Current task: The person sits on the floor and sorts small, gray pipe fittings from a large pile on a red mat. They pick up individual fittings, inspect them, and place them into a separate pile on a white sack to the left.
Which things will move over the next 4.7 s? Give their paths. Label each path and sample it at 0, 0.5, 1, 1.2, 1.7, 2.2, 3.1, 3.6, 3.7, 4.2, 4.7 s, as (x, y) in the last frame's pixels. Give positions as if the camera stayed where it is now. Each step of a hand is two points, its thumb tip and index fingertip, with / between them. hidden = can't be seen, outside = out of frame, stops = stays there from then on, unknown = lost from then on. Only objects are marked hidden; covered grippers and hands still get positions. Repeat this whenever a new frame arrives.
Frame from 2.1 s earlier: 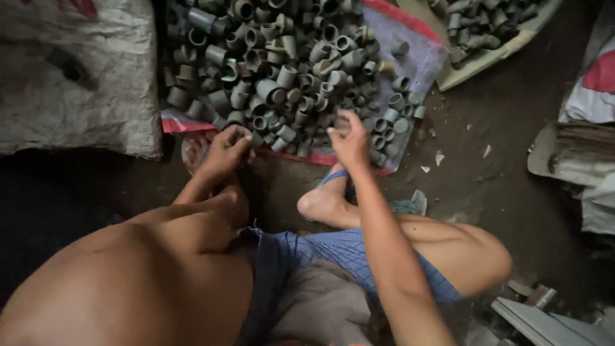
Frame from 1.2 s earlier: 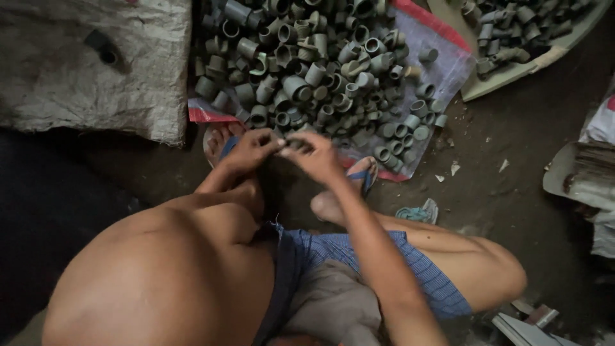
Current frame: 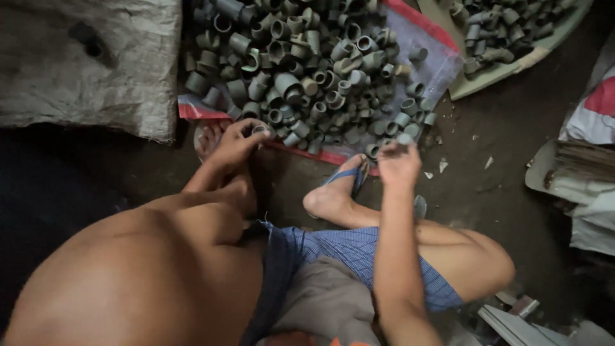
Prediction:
small light gray fitting: hidden (338, 160) (340, 149) stops
short gray pipe cap: hidden hidden hidden hidden hidden (269, 135) (393, 161) (383, 160) (383, 157) (385, 150) (382, 152)
gray-green pipe cap: (252, 111) (252, 111) (252, 111) (252, 111) (252, 111) (252, 111) (252, 111) (252, 111) (252, 111) (256, 119) (292, 157)
handful of small gray fittings: (258, 131) (253, 135) (253, 135) (248, 131) (242, 128) (239, 128) (233, 119) (232, 120) (231, 120) (232, 121) (264, 147)
left hand: (269, 135)/(267, 129) (260, 118)/(260, 132) (259, 121)/(261, 130) (256, 120)/(258, 129) (238, 107)/(246, 118) (235, 110)/(241, 118) (244, 119)/(239, 115) (243, 118)/(236, 115) (242, 119)/(235, 115) (247, 121)/(237, 119) (278, 155)/(278, 152)
right hand: (413, 138)/(403, 140) (336, 162)/(340, 159) (308, 153)/(321, 148) (323, 160)/(335, 155) (363, 151)/(371, 144) (273, 145)/(268, 124) (395, 165)/(398, 165) (374, 161)/(388, 153) (375, 161)/(386, 150) (377, 157)/(401, 139) (283, 163)/(285, 140)

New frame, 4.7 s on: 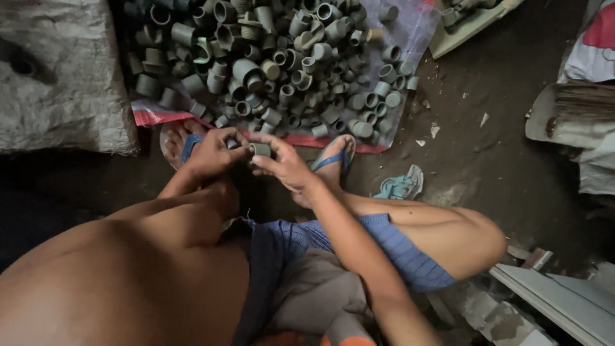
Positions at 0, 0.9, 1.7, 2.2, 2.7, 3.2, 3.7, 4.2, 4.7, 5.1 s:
large gray pipe cap: (247, 73) (247, 73) (234, 77) (225, 79) (241, 100) (257, 104) (267, 118) (396, 104) (390, 118) (386, 118)
gray-green pipe cap: (259, 151) (401, 120) hidden hidden hidden hidden hidden hidden hidden hidden
handful of small gray fittings: (233, 144) (222, 123) (221, 126) (218, 123) (223, 119) (210, 121) (211, 122) (213, 125) (184, 90) (200, 106)
blue-gray pipe coupling: outside outside outside outside outside outside outside outside outside (208, 45)
left hand: (248, 150)/(248, 146) (229, 125)/(235, 123) (229, 129)/(232, 130) (227, 118)/(229, 111) (214, 111)/(221, 104) (221, 115)/(219, 108) (221, 116)/(221, 124) (215, 116)/(217, 125) (199, 84)/(192, 87) (178, 20)/outside
right hand: (253, 158)/(252, 134) (391, 114)/(407, 111) (231, 84)/(233, 47) (235, 74)/(241, 56) (240, 110)/(240, 87) (275, 102)/(260, 101) (265, 129)/(270, 102) (394, 103)/(415, 99) (394, 121)/(400, 122) (376, 113)/(383, 109)

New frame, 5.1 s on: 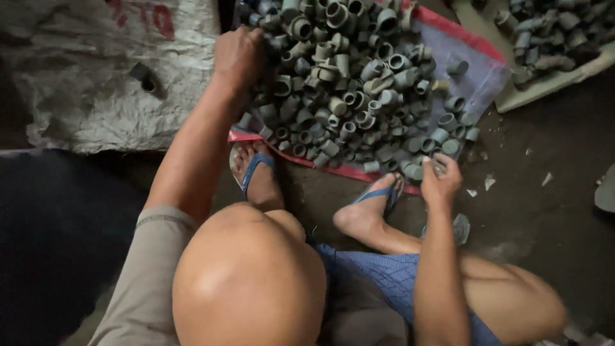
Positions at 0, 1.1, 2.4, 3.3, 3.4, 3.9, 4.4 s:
handful of small gray fittings: (269, 132) (291, 167) (288, 159) (292, 157) (291, 155) (291, 161) (290, 163)
blue-gray pipe coupling: (286, 83) (341, 164) (420, 152) hidden hidden hidden hidden
long gray pipe adapter: hidden hidden hidden (348, 132) (348, 135) (358, 147) (324, 162)
left hand: (266, 60)/(263, 42) (302, 154)/(305, 156) (291, 149)/(298, 145) (291, 147)/(298, 147) (289, 144)/(297, 147) (291, 152)/(297, 150) (305, 167)/(304, 157)
right hand: (428, 160)/(435, 157) (326, 177)/(350, 155) (425, 150)/(418, 139) (342, 144)/(348, 126) (343, 138)/(344, 128) (370, 152)/(369, 150) (335, 158)/(338, 153)

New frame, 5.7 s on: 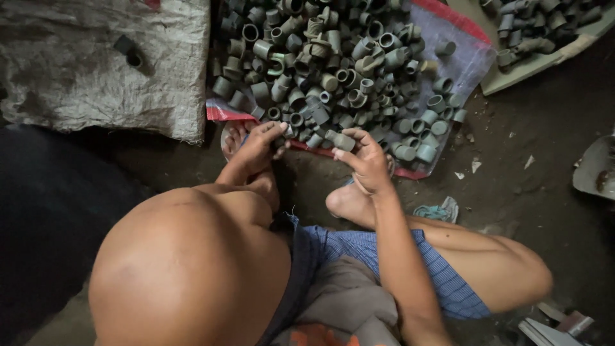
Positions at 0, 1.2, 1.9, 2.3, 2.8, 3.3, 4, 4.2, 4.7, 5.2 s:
long gray pipe adapter: (341, 141) (335, 149) (336, 145) (340, 142) (382, 138) (402, 129) (369, 74) hidden hidden hidden
small gray threaded fitting: hidden hidden hidden hidden hidden hidden hidden (350, 143) (342, 138) (334, 144)
left hand: (287, 124)/(285, 133) (292, 130)/(291, 130) (292, 146)/(300, 132) (293, 144)/(301, 130) (289, 141)/(296, 131) (282, 138)/(292, 123) (276, 140)/(296, 120) (276, 141)/(294, 119) (287, 138)/(293, 120) (288, 130)/(299, 122)
right hand: (337, 152)/(345, 133) (327, 158)/(336, 138) (332, 153)/(334, 136) (345, 145)/(336, 131) (385, 138)/(386, 128) (411, 126)/(393, 131) (388, 95)/(381, 98) (350, 141)/(354, 133) (344, 137)/(345, 134) (341, 139)/(338, 141)

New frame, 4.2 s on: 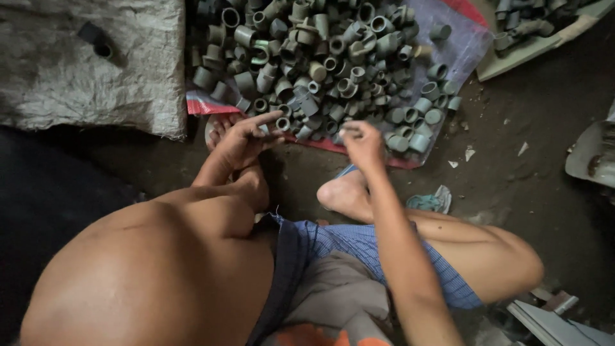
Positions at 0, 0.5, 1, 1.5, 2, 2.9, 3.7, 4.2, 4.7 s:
handful of small gray fittings: (275, 127) (274, 128) (272, 139) (265, 138) (105, 66) (66, 35) stops
small gray threaded fitting: (340, 136) (332, 130) (323, 139) (280, 137) hidden hidden hidden hidden hidden
left hand: (261, 138)/(281, 113) (273, 134)/(279, 114) (274, 125)/(286, 116) (262, 114)/(277, 108) (71, 27)/(81, 30) outside (301, 78)/(297, 64) (363, 36)/(352, 61) (215, 82)/(223, 91)
right hand: (341, 134)/(344, 125) (334, 130)/(335, 127) (330, 134)/(327, 136) (279, 148)/(288, 129) (325, 117)/(325, 114) (282, 110)/(279, 102) (337, 85)/(326, 79) (326, 95)/(328, 95) (270, 138)/(272, 135)

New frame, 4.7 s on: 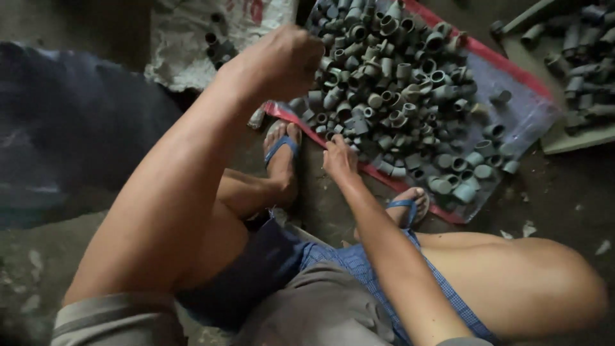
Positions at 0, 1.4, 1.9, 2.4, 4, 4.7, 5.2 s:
handful of small gray fittings: (219, 46) (219, 46) (219, 46) (219, 46) (219, 46) (228, 48) (237, 57)
left hand: (298, 66)/(301, 73) (255, 54)/(251, 49) (218, 33)/(233, 0) (260, 25)/(271, 6) (213, 19)/(216, 15) (242, 59)/(219, 12) (240, 63)/(228, 48)
right hand: (325, 151)/(328, 149) (371, 99)/(372, 88) (345, 142)/(343, 134) (304, 117)/(316, 107) (346, 197)/(351, 194) (357, 192)/(363, 193) (360, 195)/(365, 191)

